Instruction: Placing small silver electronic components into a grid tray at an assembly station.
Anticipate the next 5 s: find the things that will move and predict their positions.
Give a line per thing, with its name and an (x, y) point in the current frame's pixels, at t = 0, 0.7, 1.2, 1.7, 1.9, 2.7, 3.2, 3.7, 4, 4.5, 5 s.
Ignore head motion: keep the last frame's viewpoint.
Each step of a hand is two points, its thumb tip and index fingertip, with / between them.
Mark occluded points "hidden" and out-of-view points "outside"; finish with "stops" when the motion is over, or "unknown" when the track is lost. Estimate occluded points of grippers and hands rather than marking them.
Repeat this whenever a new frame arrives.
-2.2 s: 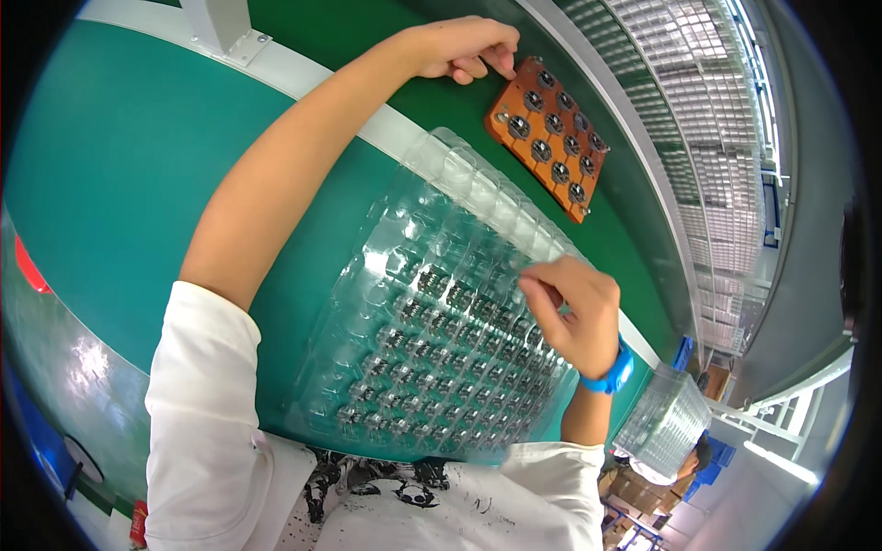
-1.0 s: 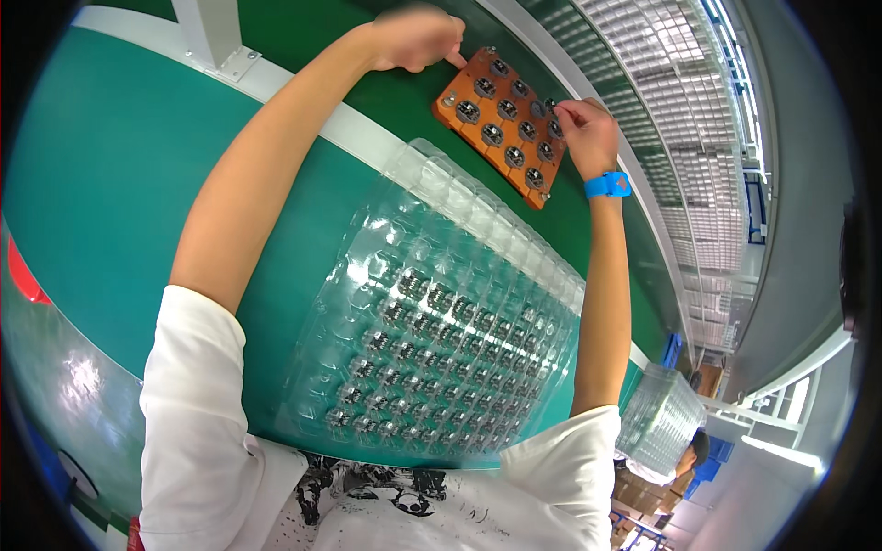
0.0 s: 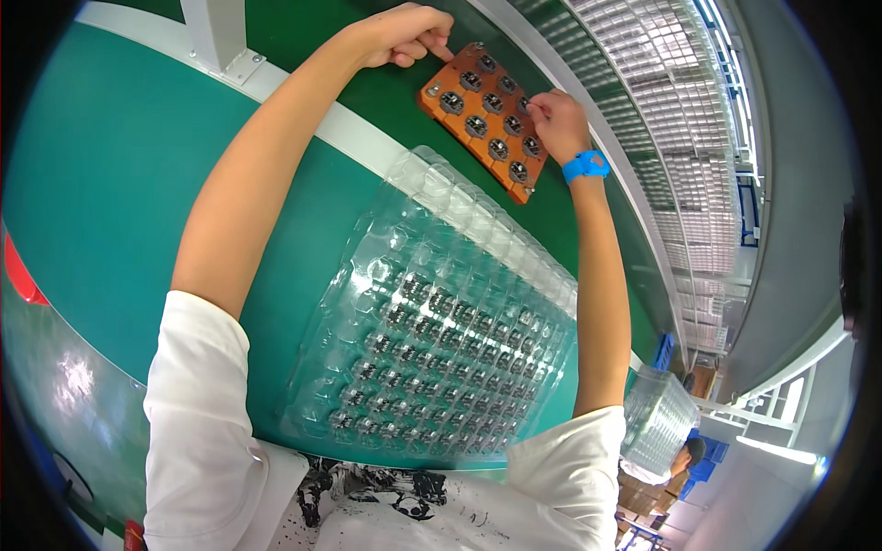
orange fixture board: (488, 118) (524, 117) stops
small silver electronic component: (525, 105) (557, 105) stops
left hand: (443, 33)/(427, 38) (409, 7)/(407, 16) (397, 68)/(393, 82) (423, 95)/(411, 125) (425, 104)/(421, 130) (413, 96)/(409, 117) stops
right hand: (530, 106)/(534, 102) (610, 288)/(605, 283) (601, 286)/(595, 281) (596, 285)/(591, 281) stops

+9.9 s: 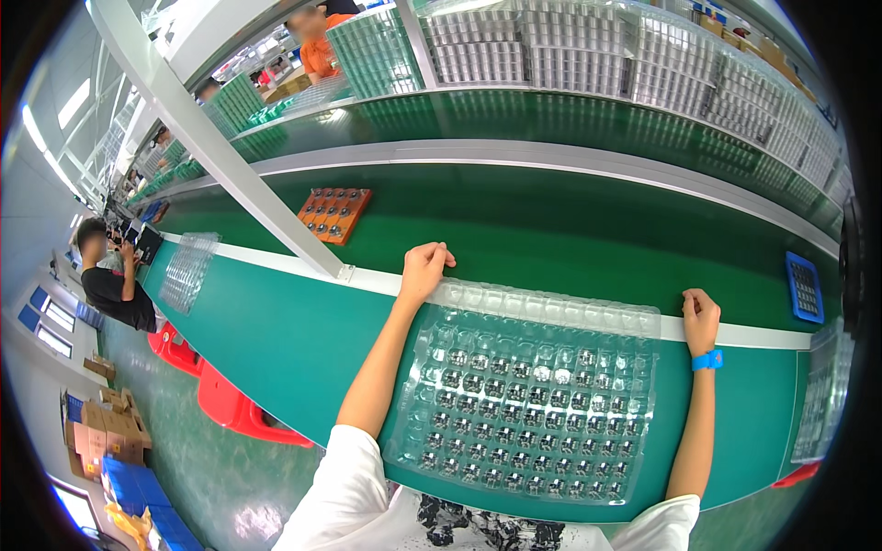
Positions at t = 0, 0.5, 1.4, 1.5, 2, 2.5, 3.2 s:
left hand: (442, 244)/(450, 260) (441, 245)/(449, 260) (426, 243)/(435, 259) stops

